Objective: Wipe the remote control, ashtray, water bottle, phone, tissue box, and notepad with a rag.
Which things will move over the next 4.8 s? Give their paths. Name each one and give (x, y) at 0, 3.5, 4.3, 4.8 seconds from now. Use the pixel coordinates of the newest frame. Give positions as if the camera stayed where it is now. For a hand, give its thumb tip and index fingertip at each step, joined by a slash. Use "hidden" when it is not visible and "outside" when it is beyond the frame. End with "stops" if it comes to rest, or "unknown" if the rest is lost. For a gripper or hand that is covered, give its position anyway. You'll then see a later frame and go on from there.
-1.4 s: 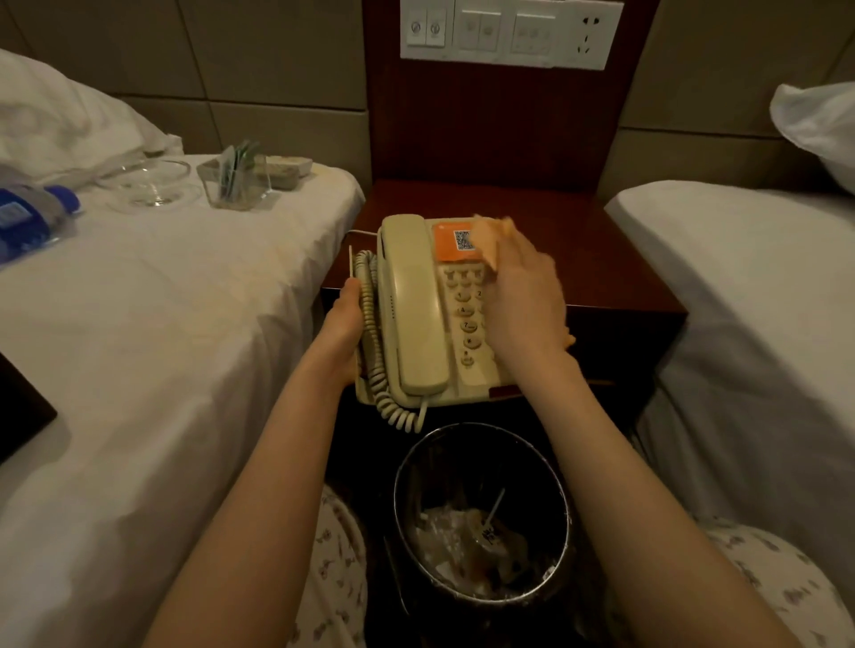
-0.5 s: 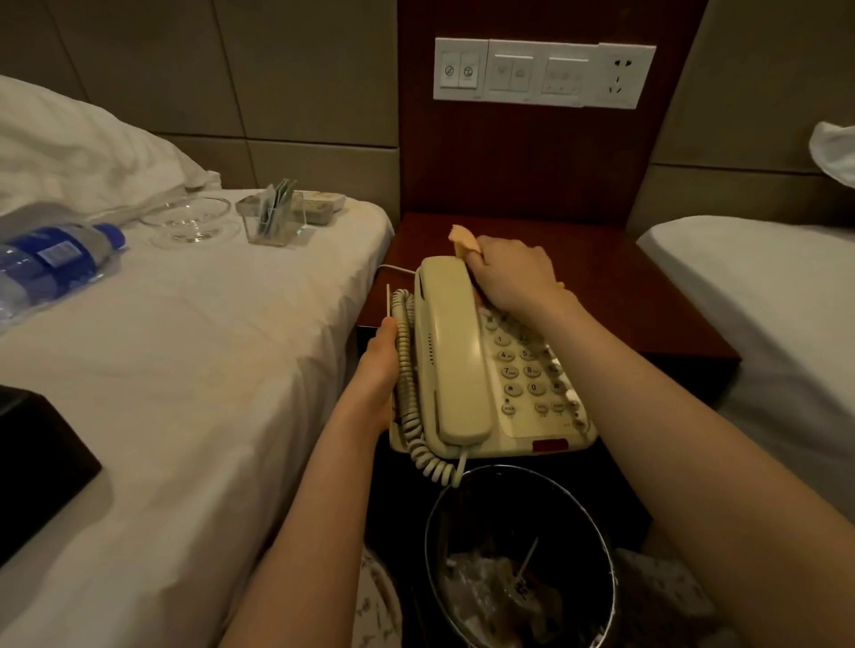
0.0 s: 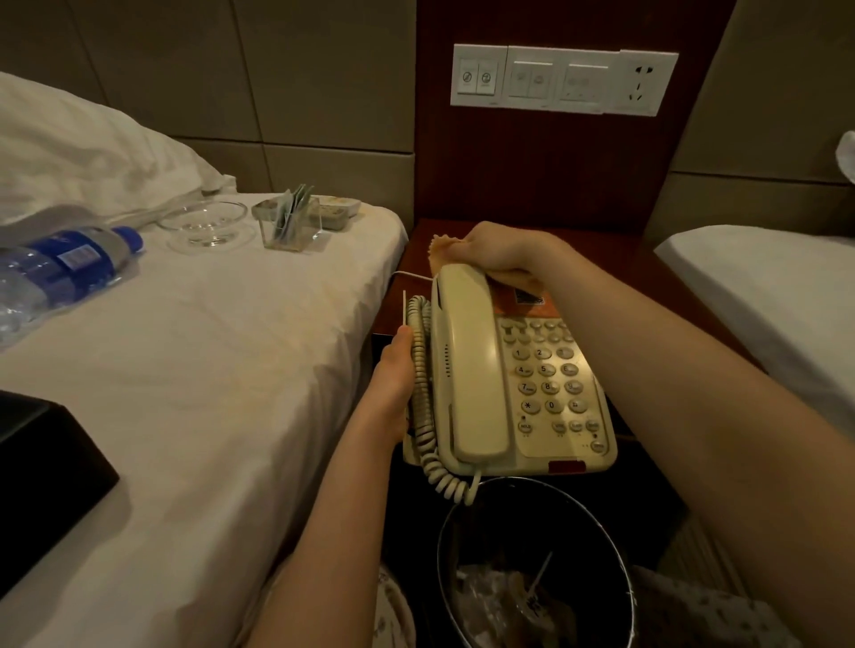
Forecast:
beige corded telephone: (508, 371) (529, 361) (526, 363) (528, 369)
orange rag: (446, 250) hidden hidden (515, 496)
left hand: (406, 325)/(422, 344) (424, 340)/(450, 346) (428, 336)/(454, 350) (438, 329)/(467, 345)

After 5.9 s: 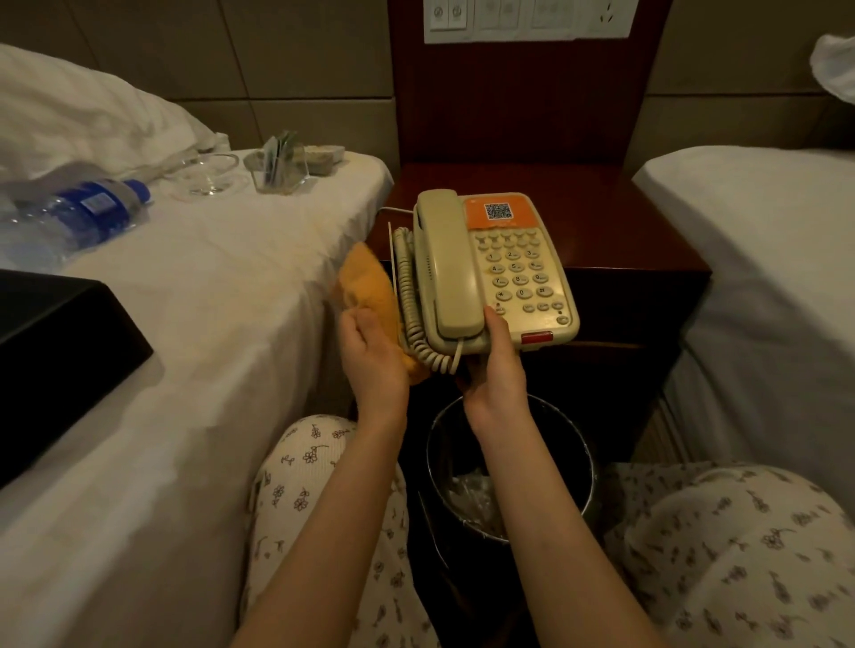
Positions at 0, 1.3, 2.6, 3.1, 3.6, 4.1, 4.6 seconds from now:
beige corded telephone: (486, 270) (482, 266) (471, 261) (367, 189) (233, 196) (190, 212) (199, 204)
orange rag: (370, 294) (388, 273) (412, 363) (306, 286) (151, 248) (133, 264) (28, 48)
left hand: (360, 307)/(384, 318) (393, 299)/(411, 294) (380, 292)/(382, 306) (277, 216)/(273, 230) (89, 202)/(74, 210) (70, 205)/(45, 207) (0, 56)/(58, 94)
right hand: (481, 306)/(476, 307) (468, 304)/(473, 304) (538, 251)/(517, 266) (444, 201)/(424, 214) (299, 209)/(297, 229) (250, 222)/(266, 242) (106, 68)/(74, 88)

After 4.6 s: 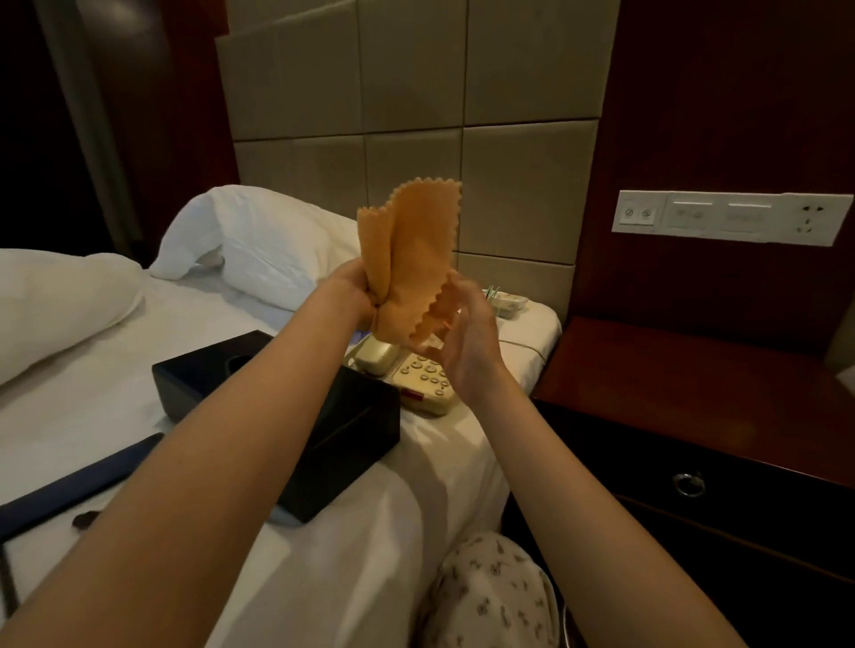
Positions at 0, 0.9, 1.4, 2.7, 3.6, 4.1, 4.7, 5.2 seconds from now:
orange rag: (410, 257) (443, 352) (460, 354) (824, 416) (651, 358) (646, 413) (739, 484) (718, 382)
black tissue box: (274, 414) (279, 407) (343, 333) (705, 476) (685, 466) (687, 439) (696, 436) (694, 450)
left hand: (390, 256)/(409, 276) (368, 354)/(306, 342) (428, 296)/(393, 304) (664, 451)/(685, 469) (659, 419)/(673, 430) (631, 421)/(652, 428) (645, 411)/(678, 437) (638, 402)/(655, 414)
right hand: (451, 274)/(423, 277) (446, 358)/(464, 352) (435, 348)/(415, 358) (776, 438)/(815, 414) (651, 368)/(632, 349) (655, 429)/(640, 414) (716, 525)/(703, 500) (739, 408)/(731, 399)

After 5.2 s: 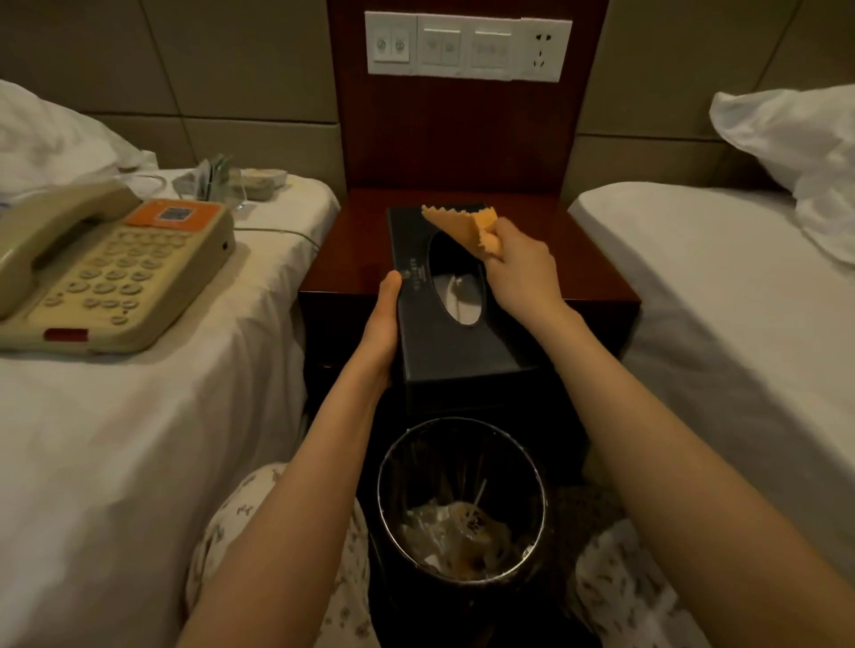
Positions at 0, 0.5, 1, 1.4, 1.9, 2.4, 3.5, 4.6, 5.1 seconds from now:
orange rag: (470, 228) (518, 259) (524, 297) (515, 303) (595, 248) (593, 218) (529, 287) (530, 324) (537, 404)
black tissue box: (458, 305) (459, 304) (447, 306) (429, 297) (459, 295) (479, 313) (388, 275) (457, 317) (463, 322)
left hand: (399, 269)/(421, 277) (401, 271)/(415, 277) (396, 263)/(352, 251) (497, 244)/(451, 267) (552, 293)/(499, 319) (560, 357)/(508, 367) (416, 205)/(392, 224) (477, 238)/(451, 263) (525, 261)/(510, 302)
right hand: (489, 251)/(483, 244) (518, 282)/(512, 277) (485, 306)/(491, 309) (475, 325)/(489, 306) (611, 232)/(584, 231) (593, 224)/(572, 221) (520, 330)/(534, 301) (531, 368)/(495, 353) (563, 371)/(510, 352)

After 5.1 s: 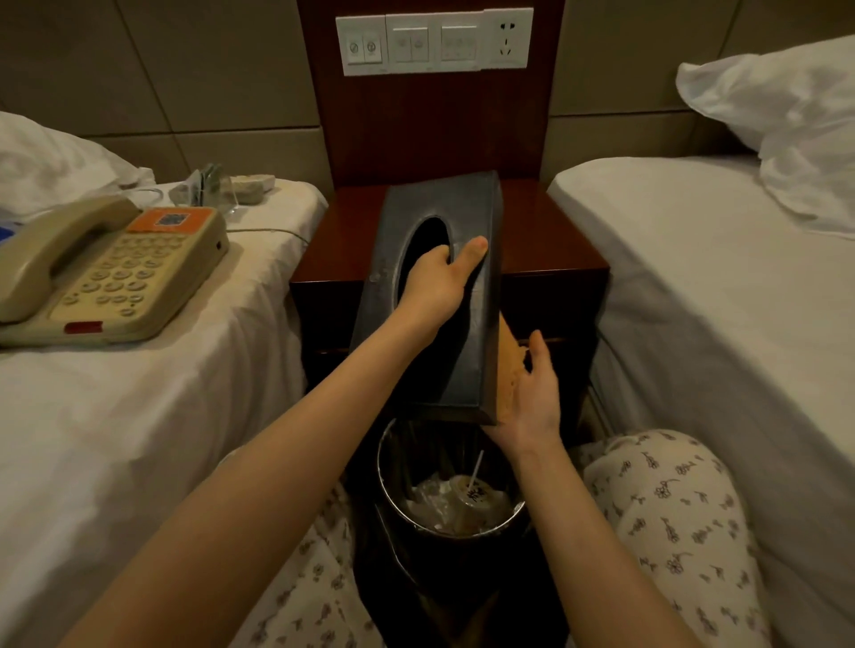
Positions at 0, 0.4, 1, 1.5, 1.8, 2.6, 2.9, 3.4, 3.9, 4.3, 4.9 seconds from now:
orange rag: (508, 363) (507, 326) (506, 272) (472, 317) (432, 297) (518, 347) (508, 321) (389, 290) (128, 295) (101, 376) (140, 288)
black tissue box: (434, 294) (468, 316) (443, 337) (412, 375) (428, 407) (396, 329) (379, 292) (232, 266) outside outside outside
left hand: (484, 233)/(476, 273) (542, 292)/(506, 327) (427, 371)/(414, 369) (396, 433)/(413, 417) (401, 464)/(431, 432) (394, 370)/(392, 356) (375, 332)/(371, 312) (228, 230)/(227, 266) outside outside outside
right hand: (530, 332)/(480, 318) (484, 311)/(452, 312) (555, 306)/(517, 306) (475, 319)/(470, 331) (421, 287)/(413, 304) (509, 315)/(493, 328) (495, 258)/(473, 273) (348, 214)/(348, 236) outside/(137, 261) (36, 282)/(72, 310) (158, 239)/(159, 243)

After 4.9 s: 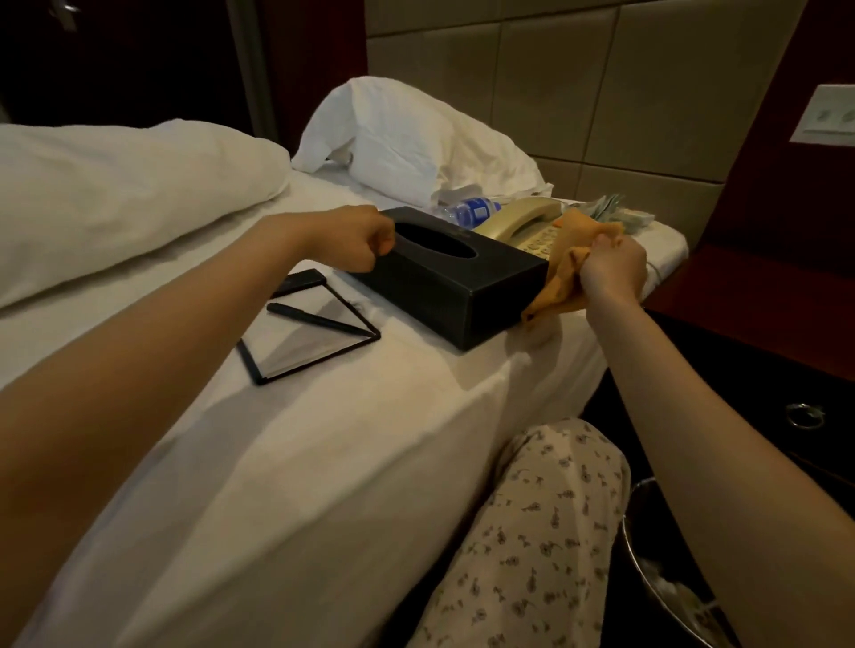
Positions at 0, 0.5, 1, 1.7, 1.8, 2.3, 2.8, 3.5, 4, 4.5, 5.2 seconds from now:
orange rag: (568, 265) (539, 259) (639, 291) (844, 439) (854, 438) (831, 448) outside (808, 480) outside (778, 484) (774, 440)
black pen: (319, 321) (336, 316) (637, 284) (794, 425) (801, 425) (786, 468) (784, 527) (788, 511) (792, 499) (783, 414) (725, 412)
left hand: (366, 264)/(382, 257) (347, 323)/(367, 317) (662, 275)/(677, 257) (815, 414)/(805, 394) (825, 414)/(813, 393) (826, 431)/(829, 424) (826, 480)/(822, 473) (782, 463)/(765, 469) (793, 507)/(776, 504) (802, 424)/(791, 433) (716, 385)/(713, 389)
right hand: (607, 237)/(595, 240) (560, 230)/(555, 229) (661, 261)/(630, 252) outside/(836, 413) outside/(854, 412) (830, 423)/(788, 413) (852, 478)/(817, 469) (796, 459)/(773, 468) outside (784, 438)/(764, 452) (758, 408)/(756, 413)

